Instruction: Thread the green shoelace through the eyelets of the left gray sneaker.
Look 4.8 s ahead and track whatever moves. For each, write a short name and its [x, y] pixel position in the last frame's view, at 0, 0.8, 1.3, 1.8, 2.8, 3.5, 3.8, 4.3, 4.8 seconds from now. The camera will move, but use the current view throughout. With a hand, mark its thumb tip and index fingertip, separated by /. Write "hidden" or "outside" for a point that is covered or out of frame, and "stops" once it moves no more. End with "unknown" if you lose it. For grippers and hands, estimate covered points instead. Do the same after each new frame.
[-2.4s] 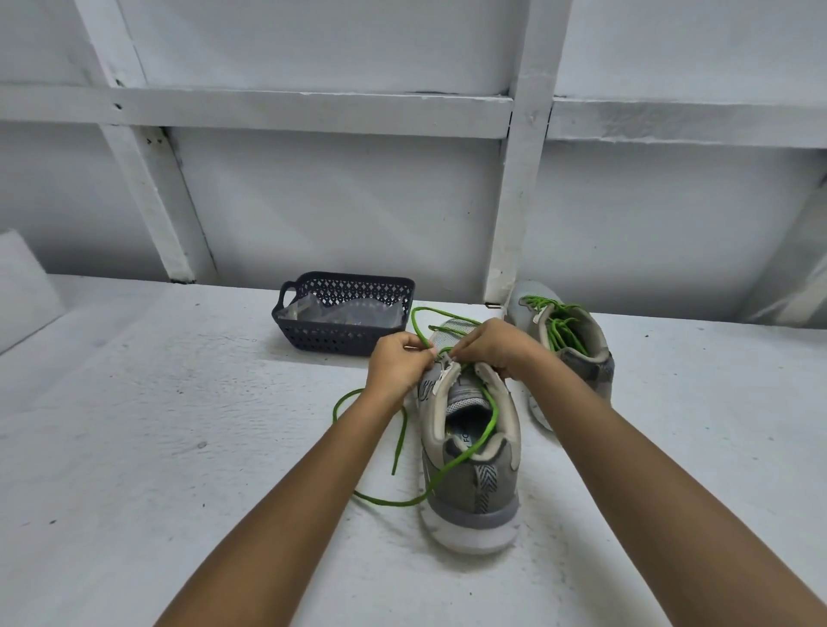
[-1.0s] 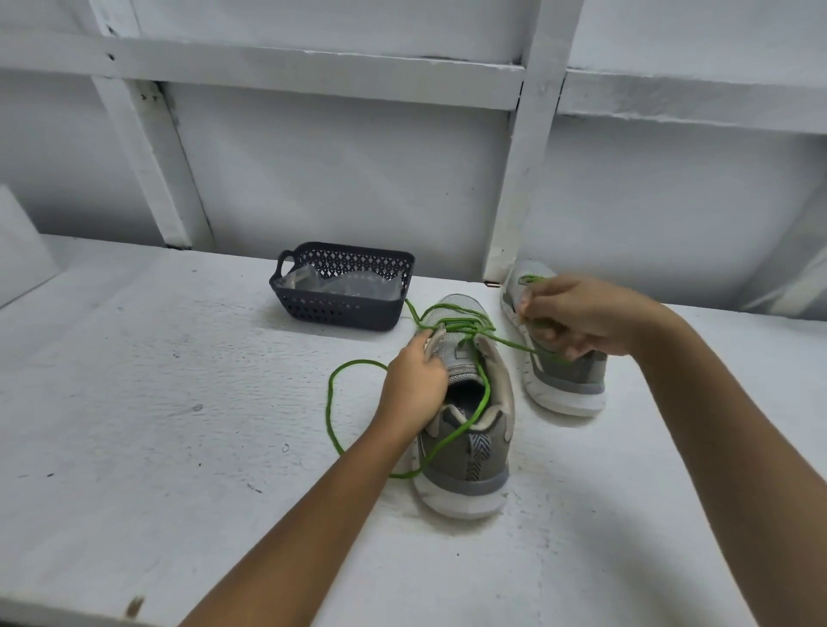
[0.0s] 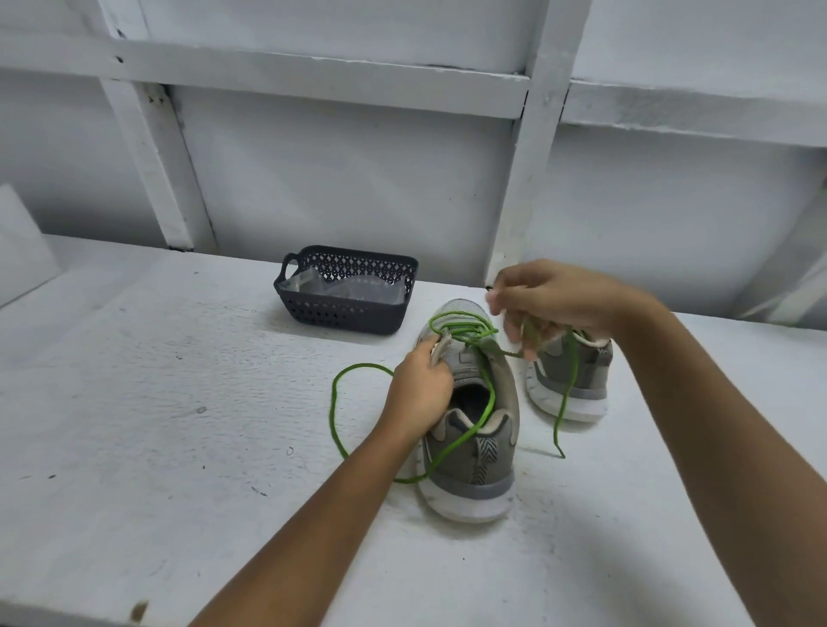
green shoelace: [483, 362] [485, 372] [488, 395] [485, 385] [490, 324] [456, 315] [472, 327] [459, 316] [451, 319]
left hand: [437, 362]/[445, 331] [438, 364]/[450, 337] [436, 362]/[445, 334] [441, 358]/[439, 320] [513, 314]/[496, 303] [372, 201]/[386, 205] [474, 271]/[480, 282] [417, 217]/[427, 218] [489, 325]/[473, 356]
right hand: [486, 297]/[495, 318] [483, 330]/[483, 345] [505, 374]/[510, 388] [465, 322]/[470, 331] [495, 200]/[488, 188] [480, 287]/[468, 304] [479, 283]/[474, 298] [496, 313]/[480, 317] [502, 305]/[498, 305]

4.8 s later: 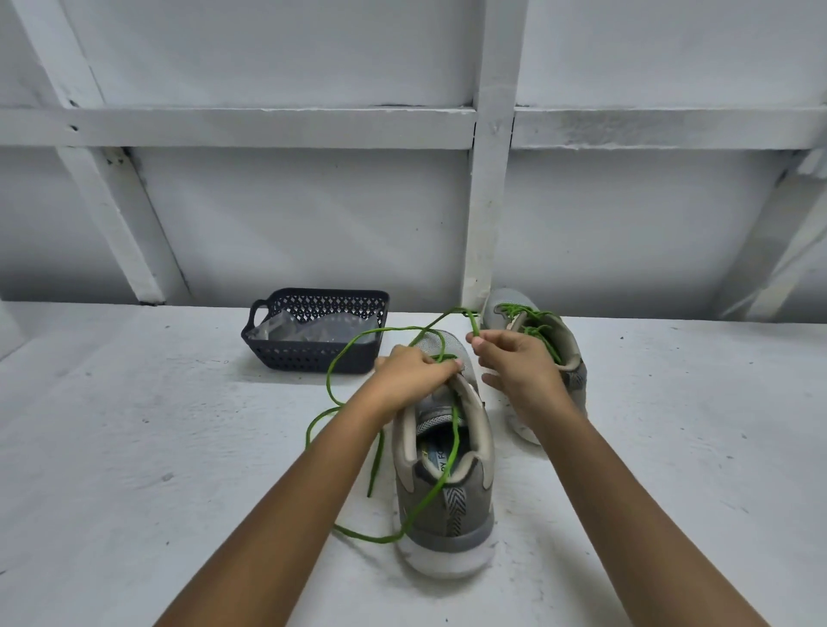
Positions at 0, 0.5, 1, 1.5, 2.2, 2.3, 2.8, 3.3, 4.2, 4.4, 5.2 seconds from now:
green shoelace: [420, 356] [428, 355] [429, 355] [427, 357] [412, 369] [401, 375] [419, 418] [371, 405] [417, 397] [375, 406] [384, 450]
left hand: [460, 357]/[446, 391] [441, 380]/[447, 373] [440, 375]/[449, 373] [442, 379]/[453, 389] [335, 317]/[350, 321] [322, 317]/[318, 323] [440, 373]/[432, 365] [358, 344]/[349, 355] [419, 339]/[421, 348] [373, 345]/[368, 357] [445, 366]/[443, 375]
right hand: [470, 336]/[466, 336] [466, 358]/[463, 357] [464, 364]/[464, 366] [459, 369]/[455, 373] [473, 361]/[471, 362] [477, 357]/[468, 363] [475, 353]/[474, 355] [478, 361]/[467, 363] [464, 378]/[449, 374] [462, 378]/[451, 372] [465, 376]/[466, 356]

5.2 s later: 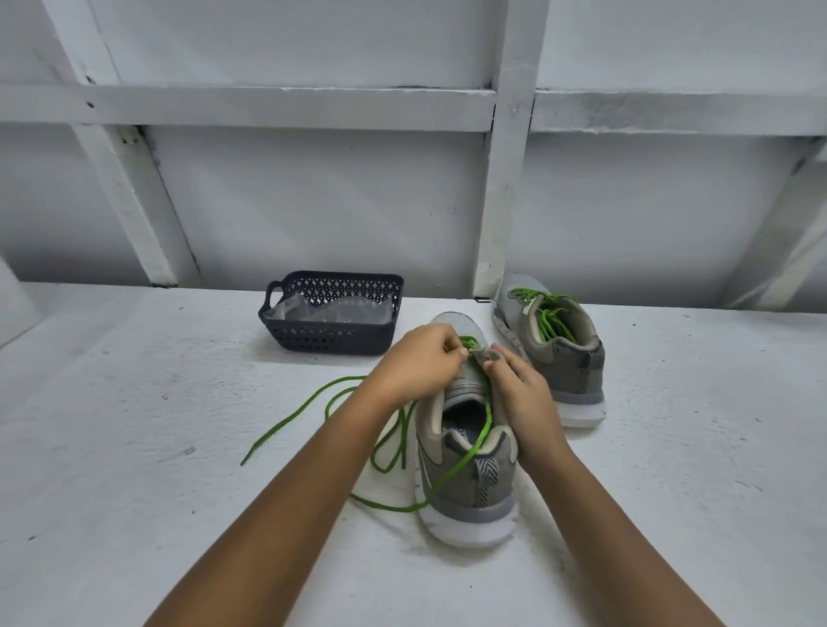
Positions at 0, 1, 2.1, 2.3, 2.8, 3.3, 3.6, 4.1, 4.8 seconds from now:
green shoelace: [403, 427] [444, 463] [418, 346] [433, 350] [437, 352] [439, 355] [445, 372] [453, 372] [461, 379]
left hand: [465, 345]/[463, 354] [486, 449]/[476, 424] [411, 261]/[441, 281] [429, 318]/[445, 329] [421, 330]/[433, 339] [405, 363]/[412, 364] [425, 341]/[425, 335] [429, 349]/[428, 351] [443, 335]/[436, 384]
right hand: [484, 356]/[483, 337] [474, 352]/[467, 354] [462, 266]/[447, 283] [523, 236]/[506, 243] [482, 252]/[478, 259] [477, 268]/[470, 284] [437, 347]/[458, 359] [446, 353]/[454, 362] [445, 351]/[449, 365]

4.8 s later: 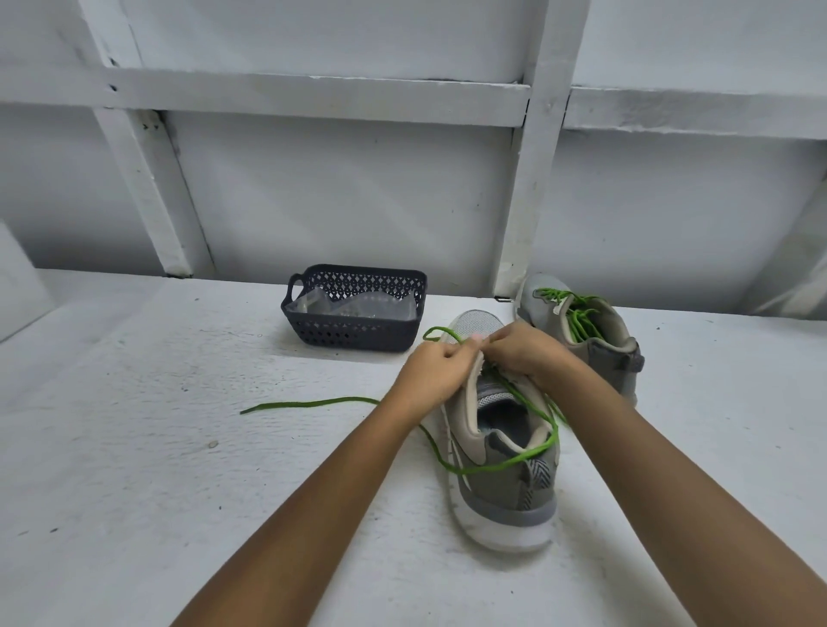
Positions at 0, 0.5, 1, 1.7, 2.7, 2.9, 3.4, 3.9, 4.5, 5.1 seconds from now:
green shoelace: [491, 378] [488, 367] [502, 383] [495, 376] [482, 363] [482, 363] [466, 366] [482, 364] [501, 399] [516, 388]
left hand: [476, 332]/[467, 382] [464, 370]/[447, 327] [462, 370]/[456, 331] [456, 372]/[455, 328] [458, 372]/[461, 327] [464, 371]/[467, 330] [467, 375]/[479, 368] [467, 369]/[476, 356] [469, 373]/[478, 353] [470, 367]/[453, 326]
right hand: [474, 349]/[476, 363] [498, 320]/[496, 328] [534, 325]/[534, 349] [530, 284]/[524, 285] [439, 253]/[421, 243] [417, 249]/[402, 244] [479, 366]/[496, 365] [540, 307]/[545, 327] [473, 351]/[477, 352] [525, 344]/[550, 372]

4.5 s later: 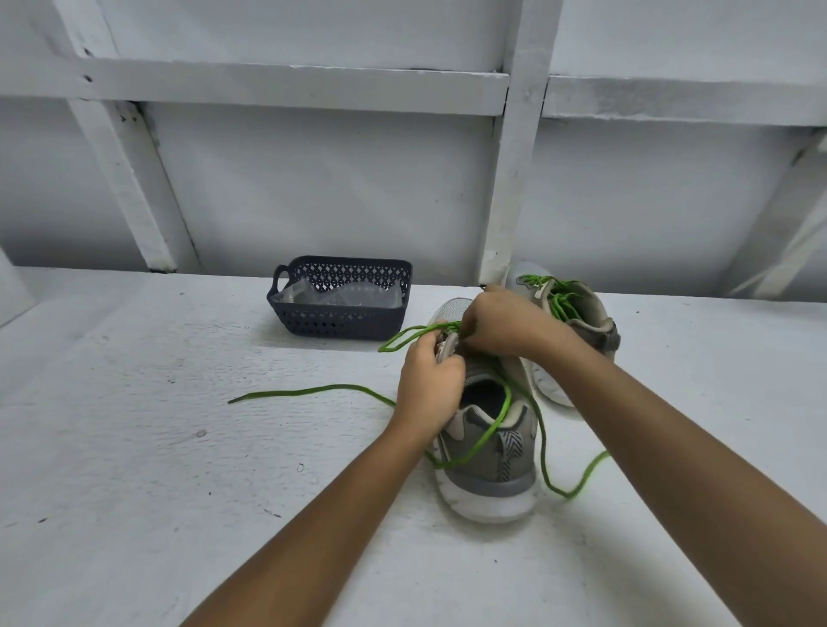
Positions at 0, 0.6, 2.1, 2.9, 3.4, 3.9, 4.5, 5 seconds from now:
green shoelace: [485, 381] [496, 367] [496, 375] [478, 313] [479, 324] [473, 319] stops
left hand: [453, 356]/[461, 337] [453, 351]/[437, 312] [455, 353]/[447, 321] [407, 203]/[427, 208] [467, 260]/[481, 271] [416, 214]/[424, 218] [478, 340]/[481, 348] [475, 345]/[485, 337]
right hand: [457, 336]/[461, 337] [504, 323]/[527, 349] [486, 327]/[497, 341] [484, 266]/[463, 285] [479, 278]/[475, 294] [512, 317]/[497, 327] [507, 312]/[497, 303] [496, 322]/[492, 314]

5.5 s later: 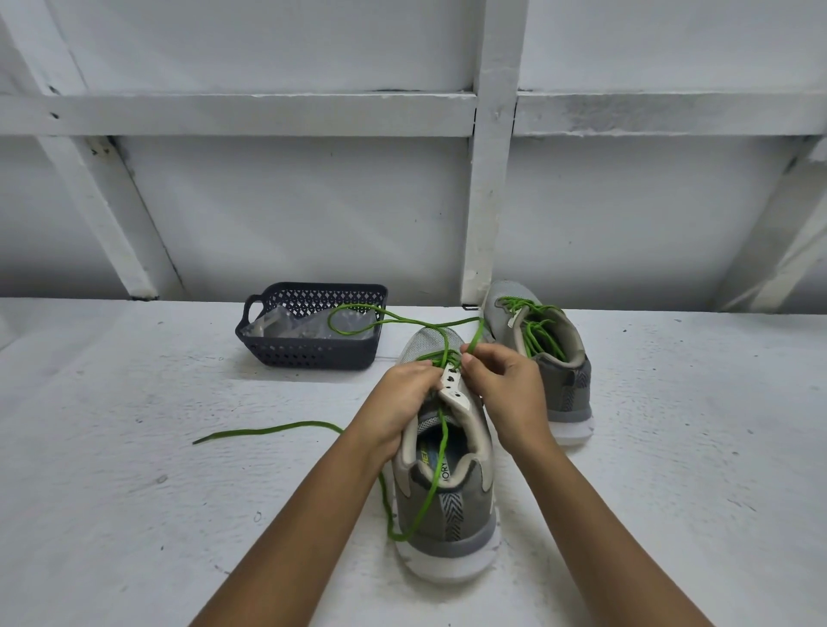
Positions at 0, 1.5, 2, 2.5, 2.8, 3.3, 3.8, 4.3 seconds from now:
green shoelace: [439, 354] [420, 371] [434, 381] [413, 379] [414, 395] [427, 394] [428, 387] [396, 397]
left hand: [441, 381]/[453, 377] [309, 312]/[319, 314] [443, 360]/[437, 347] [367, 342]/[365, 350] [425, 338]/[425, 352] [442, 337]/[456, 342] [399, 318]/[424, 342] [359, 321]/[365, 356]
right hand: [465, 355]/[457, 348] [455, 368]/[454, 382] [456, 369]/[458, 384] [458, 367]/[452, 371] [459, 367]/[464, 351] stops

